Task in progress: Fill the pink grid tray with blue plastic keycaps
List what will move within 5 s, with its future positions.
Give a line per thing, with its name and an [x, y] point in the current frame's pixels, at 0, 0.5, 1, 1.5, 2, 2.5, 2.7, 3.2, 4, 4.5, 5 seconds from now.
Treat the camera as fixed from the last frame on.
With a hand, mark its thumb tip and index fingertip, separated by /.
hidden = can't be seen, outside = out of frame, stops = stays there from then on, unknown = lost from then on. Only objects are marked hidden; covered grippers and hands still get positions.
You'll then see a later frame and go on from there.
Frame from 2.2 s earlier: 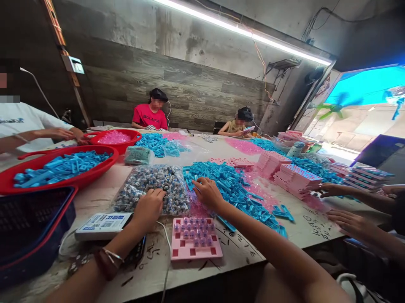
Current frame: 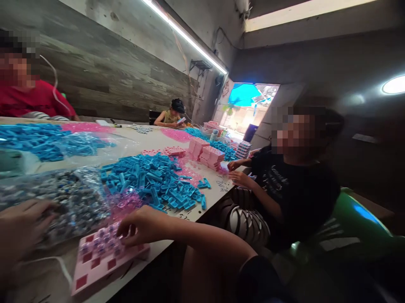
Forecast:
pink grid tray: [109, 253] [122, 247] [118, 248] [121, 247] [121, 248] [123, 245] stops
right hand: [124, 244]/[119, 239] [131, 244]/[120, 244] [133, 248]/[126, 247] [137, 247]/[131, 245] [136, 248]/[128, 243] [101, 276]/[87, 276] [100, 279]/[85, 279] [97, 279]/[86, 285] [77, 296]/[94, 290] [86, 285]/[99, 288] [91, 291]/[90, 291]

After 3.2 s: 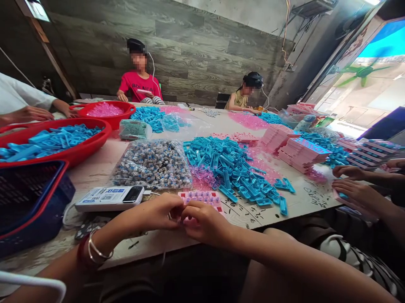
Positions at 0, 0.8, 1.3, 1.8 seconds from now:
left hand: [183, 225]/[184, 221] [186, 225]/[169, 226] [181, 223]/[168, 228] [182, 225]/[173, 228]
right hand: [187, 224]/[182, 224] [178, 228]/[185, 230] [181, 224]/[187, 230] [185, 230]/[184, 230]

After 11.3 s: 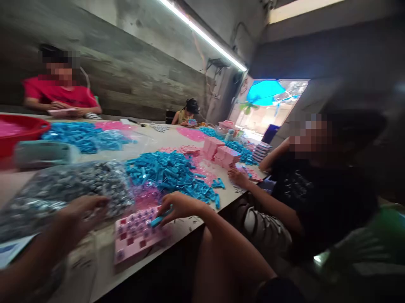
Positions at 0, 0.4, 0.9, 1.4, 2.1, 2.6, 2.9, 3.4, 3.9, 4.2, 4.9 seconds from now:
pink grid tray: [140, 233] [145, 228] [147, 227] [146, 227] [147, 226] [146, 227] stops
long blue keycap: [158, 221] [164, 228] [166, 232] [166, 231] [164, 229] [160, 228] [159, 228] [160, 228] [143, 241] stops
left hand: [114, 214]/[113, 205] [142, 240]/[144, 243] [143, 244]/[147, 245] [144, 244]/[146, 245] [144, 243]/[146, 245] [144, 244]/[143, 242] [142, 245]/[143, 243] [144, 244]/[144, 243] [144, 245]/[139, 246] [143, 245]/[141, 243] [144, 244]/[139, 250]
right hand: [160, 226]/[157, 218] [166, 237]/[164, 229] [174, 235]/[166, 235] [176, 232]/[167, 230] [173, 231]/[166, 228] [167, 230]/[161, 227] [167, 230]/[161, 228] [168, 229]/[161, 227] [154, 238]/[147, 237] [153, 239]/[149, 238] [155, 237]/[149, 245]

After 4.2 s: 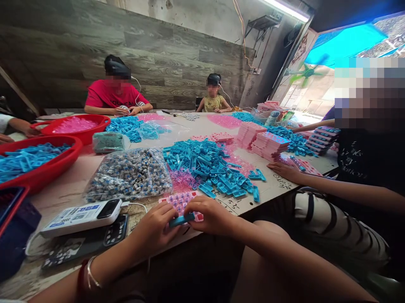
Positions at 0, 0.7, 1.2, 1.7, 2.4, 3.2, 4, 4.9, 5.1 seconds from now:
left hand: [181, 224]/[179, 222] [182, 223]/[178, 227] [183, 224]/[178, 229] [184, 225]/[180, 228] [180, 222]/[179, 222] [178, 214]/[175, 220] [179, 222]/[179, 219] [181, 223]/[173, 230] [179, 222]/[172, 229]
right hand: [190, 221]/[186, 219] [192, 219]/[186, 225] [191, 220]/[188, 226] [190, 222]/[188, 227] [190, 219]/[186, 220] [189, 222]/[184, 217] [188, 223]/[185, 221] [186, 224]/[186, 226] [189, 223]/[186, 226]

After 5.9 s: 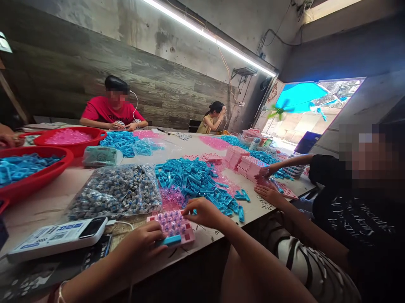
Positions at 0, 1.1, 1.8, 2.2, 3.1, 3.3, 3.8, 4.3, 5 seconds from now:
long blue keycap: hidden hidden [199, 213] [202, 215] [199, 227] stops
left hand: [164, 242]/[165, 245] [126, 203]/[131, 196] [127, 207]/[133, 205] [128, 204]/[135, 201] [187, 226]/[192, 225] [187, 226]/[191, 229] [187, 229]/[190, 231] [186, 224]/[189, 225] [186, 223]/[188, 225]
right hand: [186, 217]/[183, 218] [194, 189]/[193, 186] [195, 205]/[184, 207] [202, 223]/[198, 220] [203, 235]/[195, 224] [204, 235]/[198, 225] [207, 235]/[197, 225] [205, 233]/[197, 225] [203, 233]/[197, 224]

